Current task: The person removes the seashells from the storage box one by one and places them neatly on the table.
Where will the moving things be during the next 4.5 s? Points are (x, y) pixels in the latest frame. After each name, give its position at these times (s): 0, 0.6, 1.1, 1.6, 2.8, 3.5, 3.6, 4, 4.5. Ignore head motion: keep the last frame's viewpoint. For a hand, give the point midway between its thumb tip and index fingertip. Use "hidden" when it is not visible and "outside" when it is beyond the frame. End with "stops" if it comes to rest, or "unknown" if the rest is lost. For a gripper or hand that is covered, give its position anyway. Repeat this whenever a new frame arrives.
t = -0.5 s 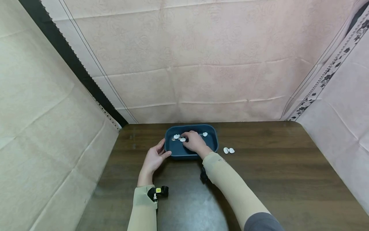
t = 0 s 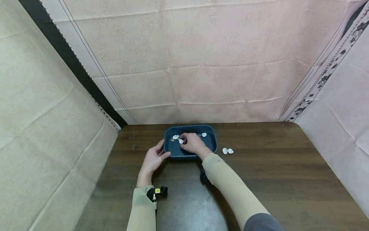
white seashell: (181, 141) (181, 142) (180, 142) (180, 143) (180, 143) (181, 142) (181, 142) (183, 142) (188, 139)

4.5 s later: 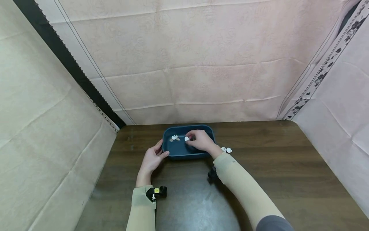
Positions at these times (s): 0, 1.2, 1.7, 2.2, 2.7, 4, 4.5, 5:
white seashell: (187, 139) (213, 133) (224, 138) (232, 143) (235, 148) stops
right hand: (184, 139) (211, 133) (222, 138) (230, 144) (233, 149) stops

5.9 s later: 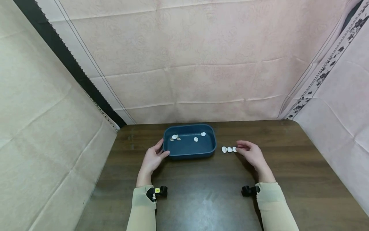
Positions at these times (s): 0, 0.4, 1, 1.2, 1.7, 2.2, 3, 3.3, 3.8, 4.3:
right hand: (235, 145) (218, 139) (187, 143) (184, 143) (179, 142) (176, 139) stops

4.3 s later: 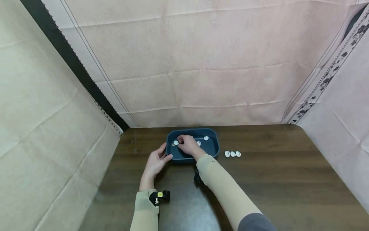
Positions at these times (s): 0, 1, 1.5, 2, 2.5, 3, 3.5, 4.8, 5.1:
white seashell: (176, 142) (176, 145) (175, 145) (175, 146) (175, 145) (177, 141) (190, 137) (242, 147) (245, 151)
right hand: (176, 142) (175, 144) (174, 145) (173, 145) (173, 145) (175, 141) (189, 137) (240, 148) (243, 152)

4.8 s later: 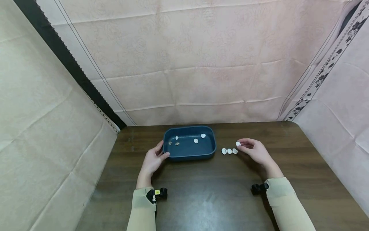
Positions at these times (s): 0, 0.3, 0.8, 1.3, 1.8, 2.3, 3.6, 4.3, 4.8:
right hand: (236, 145) (239, 149) (239, 151) (239, 150) (240, 150) (242, 147) (194, 134) stops

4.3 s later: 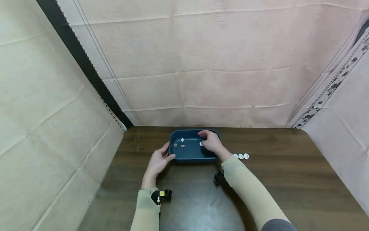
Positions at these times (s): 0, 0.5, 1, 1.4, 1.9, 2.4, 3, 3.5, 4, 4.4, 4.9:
white seashell: hidden (203, 140) (203, 141) (203, 142) (201, 143) (200, 144) (200, 144) (201, 143) (202, 139) (214, 139) (230, 142)
right hand: (199, 138) (200, 136) (200, 139) (200, 141) (199, 143) (198, 144) (198, 145) (198, 144) (200, 139) (212, 139) (228, 142)

